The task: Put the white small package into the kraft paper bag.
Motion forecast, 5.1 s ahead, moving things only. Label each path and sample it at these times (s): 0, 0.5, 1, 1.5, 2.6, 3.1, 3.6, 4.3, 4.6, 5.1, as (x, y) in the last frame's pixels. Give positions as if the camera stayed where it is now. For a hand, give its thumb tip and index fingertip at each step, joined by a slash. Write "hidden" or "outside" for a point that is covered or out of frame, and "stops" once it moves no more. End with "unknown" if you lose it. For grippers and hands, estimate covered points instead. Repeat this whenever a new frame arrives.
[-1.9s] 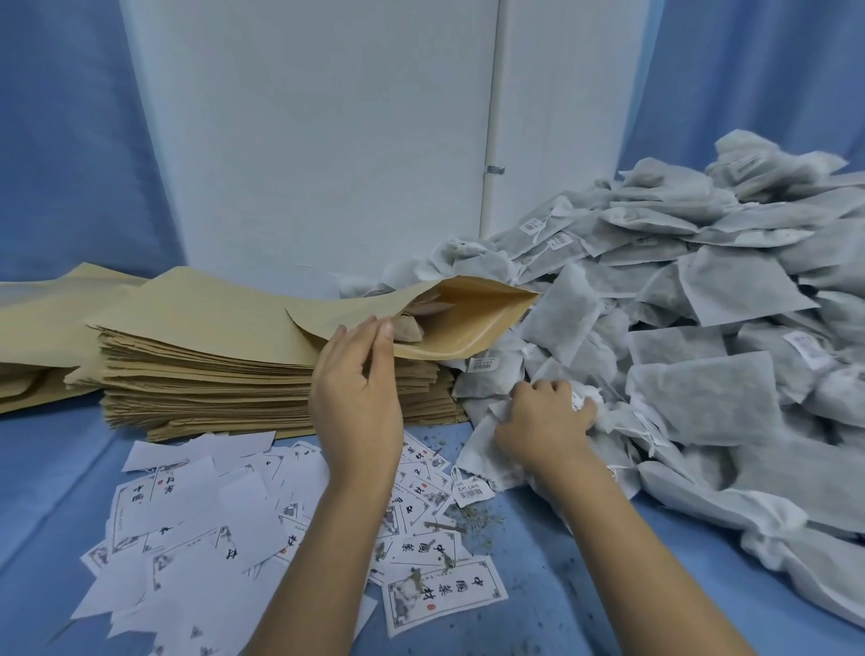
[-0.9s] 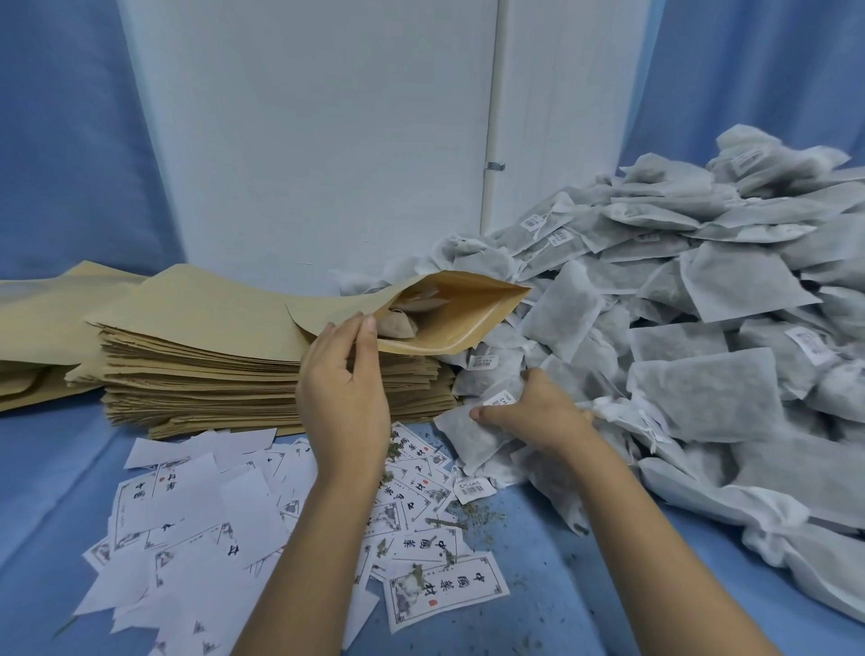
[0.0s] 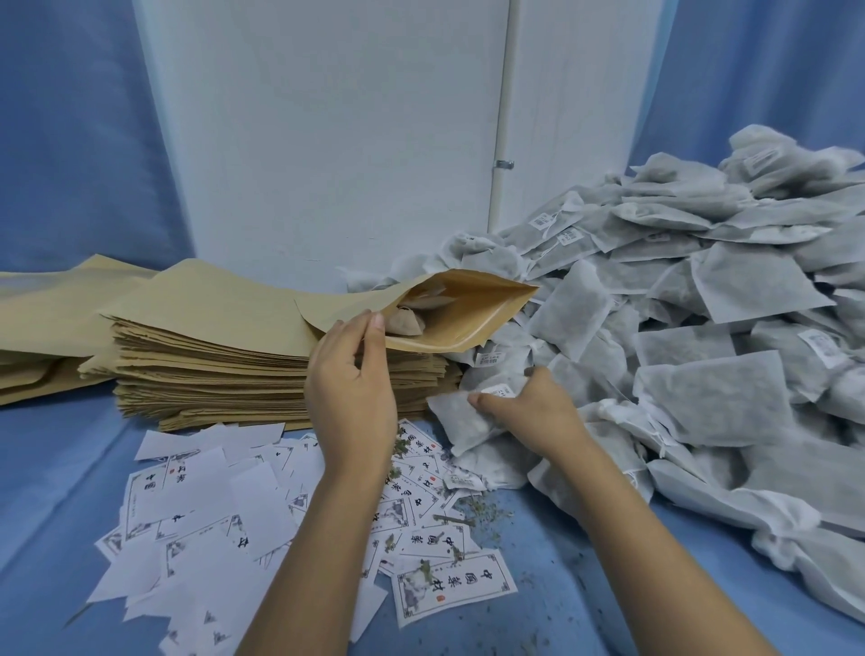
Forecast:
kraft paper bag: (416, 311) (415, 311) (418, 313) (390, 305) (392, 303) (385, 303) (385, 303) (400, 317) stops
bunch of white sachets: (484, 413) (490, 432) (491, 435) (475, 350) (423, 330) hidden hidden hidden hidden hidden
small white sachet: (496, 363) (496, 363) (496, 363) hidden hidden hidden hidden (493, 370) (499, 377) (483, 402)
right hand: (470, 392)/(513, 380) (480, 412)/(538, 386) (471, 431)/(514, 373) (526, 356)/(512, 308) (440, 342)/(429, 326) (389, 323)/(395, 339) (407, 317)/(412, 326) (515, 379)/(509, 360) (542, 370)/(515, 364) (504, 380)/(477, 377)

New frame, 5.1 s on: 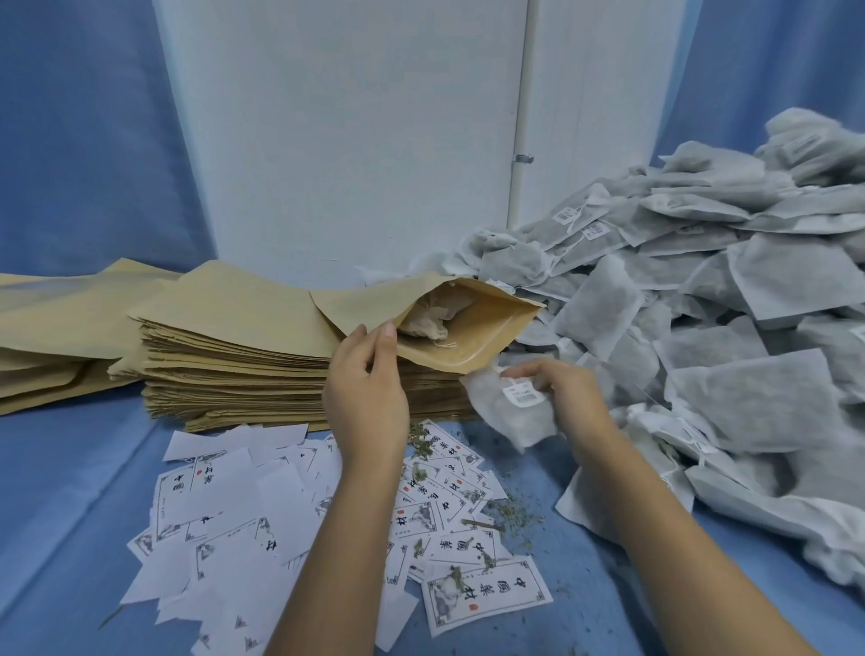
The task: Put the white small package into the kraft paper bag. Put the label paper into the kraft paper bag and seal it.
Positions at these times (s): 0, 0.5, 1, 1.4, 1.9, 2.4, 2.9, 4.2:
kraft paper bag: (424, 318) (406, 302) (403, 303) (401, 305) (413, 317) (411, 320) (414, 319) (417, 315)
small white sachet: (511, 403) (445, 322) hidden hidden hidden hidden hidden hidden
printed paper label: hidden hidden hidden hidden (403, 481) (399, 481) (408, 478) (418, 357)
left hand: (386, 325)/(393, 318) (398, 332)/(401, 315) (395, 331)/(398, 312) (386, 333)/(388, 319) (364, 336)/(375, 317) (358, 341)/(370, 320) (357, 345)/(369, 325) (374, 345)/(385, 337)
right hand: (531, 380)/(504, 377) (461, 309)/(446, 305) (441, 299)/(436, 321) (435, 306)/(426, 331) (406, 475)/(399, 457) (395, 489)/(379, 451) (401, 494)/(396, 450) (436, 356)/(420, 351)

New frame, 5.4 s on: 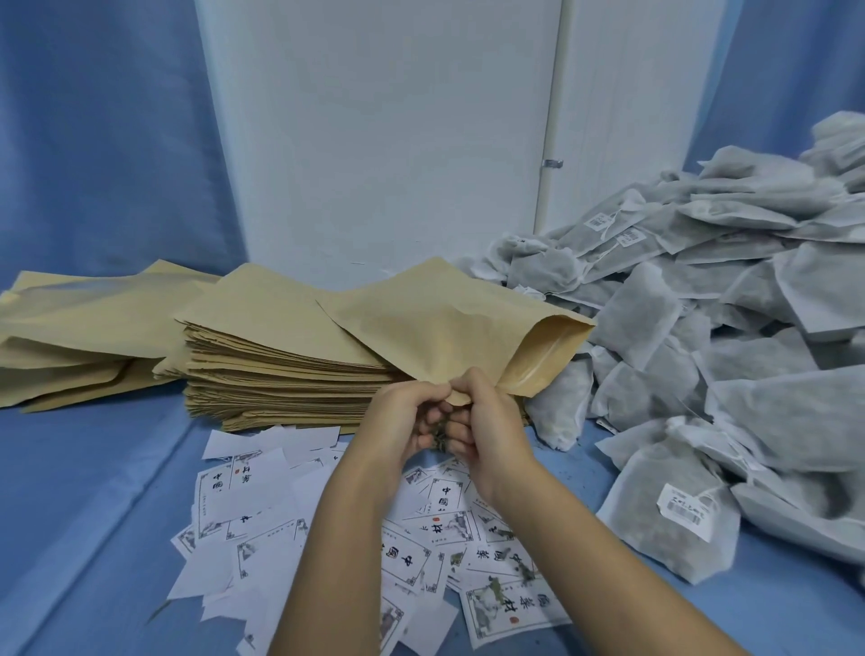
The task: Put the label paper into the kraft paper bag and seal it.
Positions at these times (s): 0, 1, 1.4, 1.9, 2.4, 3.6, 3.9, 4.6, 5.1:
kraft paper bag: (453, 325) (463, 332) (462, 332) (452, 335) (439, 334) (383, 328) (380, 332) (414, 336) (422, 339)
left hand: (448, 392)/(449, 406) (431, 381)/(420, 386) (421, 371)/(407, 383) (442, 367)/(455, 380) (439, 370)/(438, 382) (437, 381)/(442, 395) (417, 368)/(429, 385) (425, 366)/(437, 388) (373, 373)/(370, 383)
right hand: (447, 384)/(449, 403) (465, 368)/(480, 391) (482, 372)/(490, 387) (460, 375)/(468, 393) (463, 372)/(473, 390) (443, 383)/(453, 401) (445, 376)/(456, 400) (453, 365)/(448, 374) (470, 374)/(482, 391)

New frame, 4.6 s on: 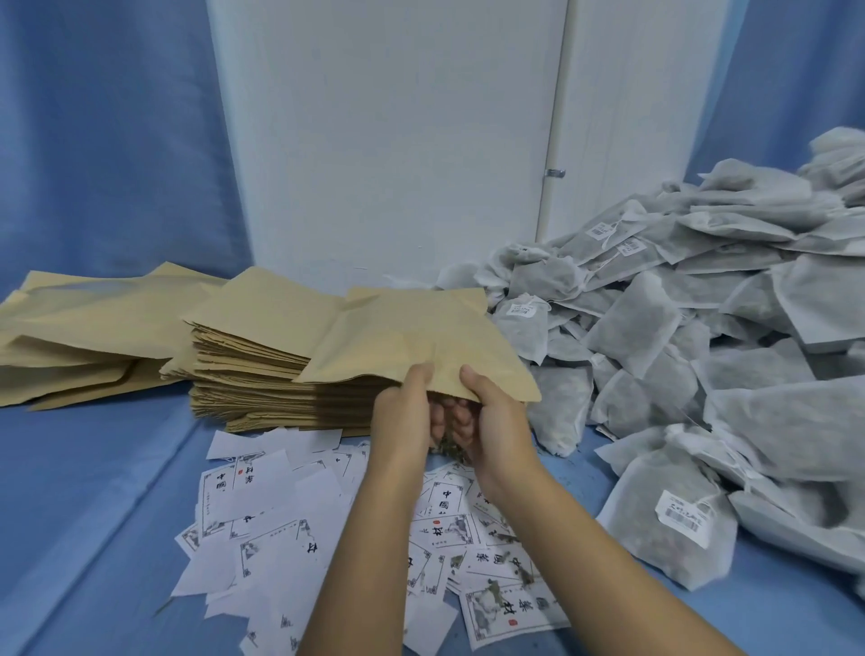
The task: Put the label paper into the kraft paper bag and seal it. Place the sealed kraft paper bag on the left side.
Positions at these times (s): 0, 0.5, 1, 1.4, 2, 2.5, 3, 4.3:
kraft paper bag: (416, 341) (425, 344) (427, 344) (373, 336) (82, 245) (69, 293) stops
kraft paper bag: (270, 311) (270, 311) (270, 311) (270, 311) (270, 311) (298, 315) (299, 318) (386, 346)
left hand: (427, 370)/(439, 392) (376, 377)/(373, 387) (331, 354)/(345, 368) (376, 368)/(364, 355) (116, 260)/(160, 272) (169, 275)/(184, 256) (256, 341)/(263, 325) (405, 383)/(418, 381)
right hand: (455, 370)/(449, 379) (472, 379)/(483, 396) (472, 378)/(482, 395) (451, 387)/(449, 382) (154, 247)/(160, 253) (280, 364)/(317, 348) (365, 390)/(340, 368) (414, 394)/(424, 386)

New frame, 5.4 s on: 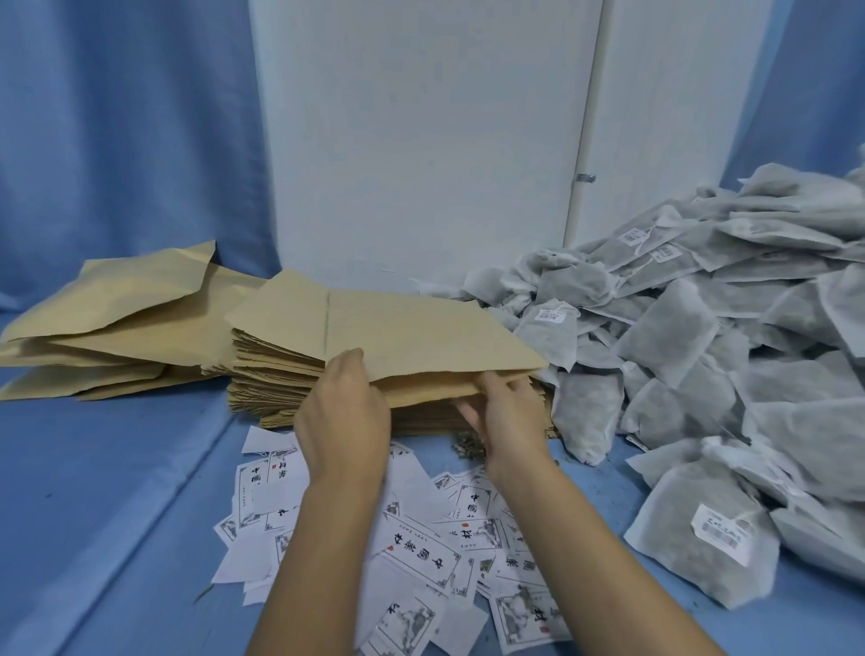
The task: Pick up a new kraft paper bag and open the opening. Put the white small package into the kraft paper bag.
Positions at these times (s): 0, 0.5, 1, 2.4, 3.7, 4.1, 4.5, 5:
kraft paper bag: (426, 341) (396, 300) (408, 334) (452, 344) (461, 329) (447, 316) (416, 321) (386, 316)
pair of white sachets: (570, 375) (570, 375) (570, 375) (570, 375) (557, 361) (517, 400) (463, 398) (431, 383)
left hand: (350, 384)/(352, 355) (411, 368)/(428, 358) (404, 384)/(416, 368) (389, 341)/(391, 319) (346, 327)/(354, 324) (338, 322)/(331, 293) (399, 349)/(397, 321) (391, 345)/(393, 322)
right hand: (473, 372)/(476, 362) (440, 386)/(402, 334) (466, 369)/(439, 323) (576, 359)/(554, 341) (551, 375)/(566, 340) (523, 356)/(492, 316) (474, 347)/(465, 346) (441, 320)/(453, 323)

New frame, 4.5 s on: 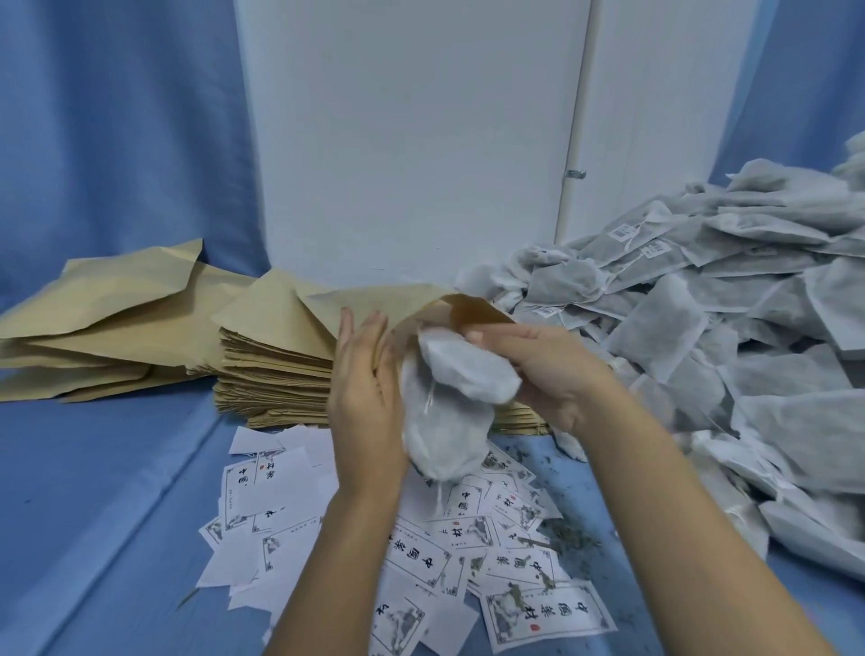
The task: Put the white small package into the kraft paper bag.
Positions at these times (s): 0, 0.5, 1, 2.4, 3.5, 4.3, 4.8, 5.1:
kraft paper bag: (395, 314) (376, 311) (384, 317) (477, 337) stops
pair of white sachets: (453, 395) (419, 381) (407, 376) (474, 325) (466, 327) stops
bunch of white sachets: hidden hidden hidden (601, 381) (559, 393) (569, 395) (552, 407) (542, 440)
left hand: (387, 346)/(385, 318) (379, 342)/(381, 319) (370, 338)/(378, 321) (423, 326)/(432, 322) (395, 324)/(418, 327) (392, 324)/(415, 329) (396, 327)/(419, 330) (400, 326)/(421, 330)
right hand: (463, 343)/(454, 342) (430, 316)/(443, 319) (420, 384)/(399, 350) (584, 412)/(602, 377) (566, 405)/(571, 388) (565, 390)/(578, 406) (573, 375)/(606, 347) (525, 397)/(505, 370)

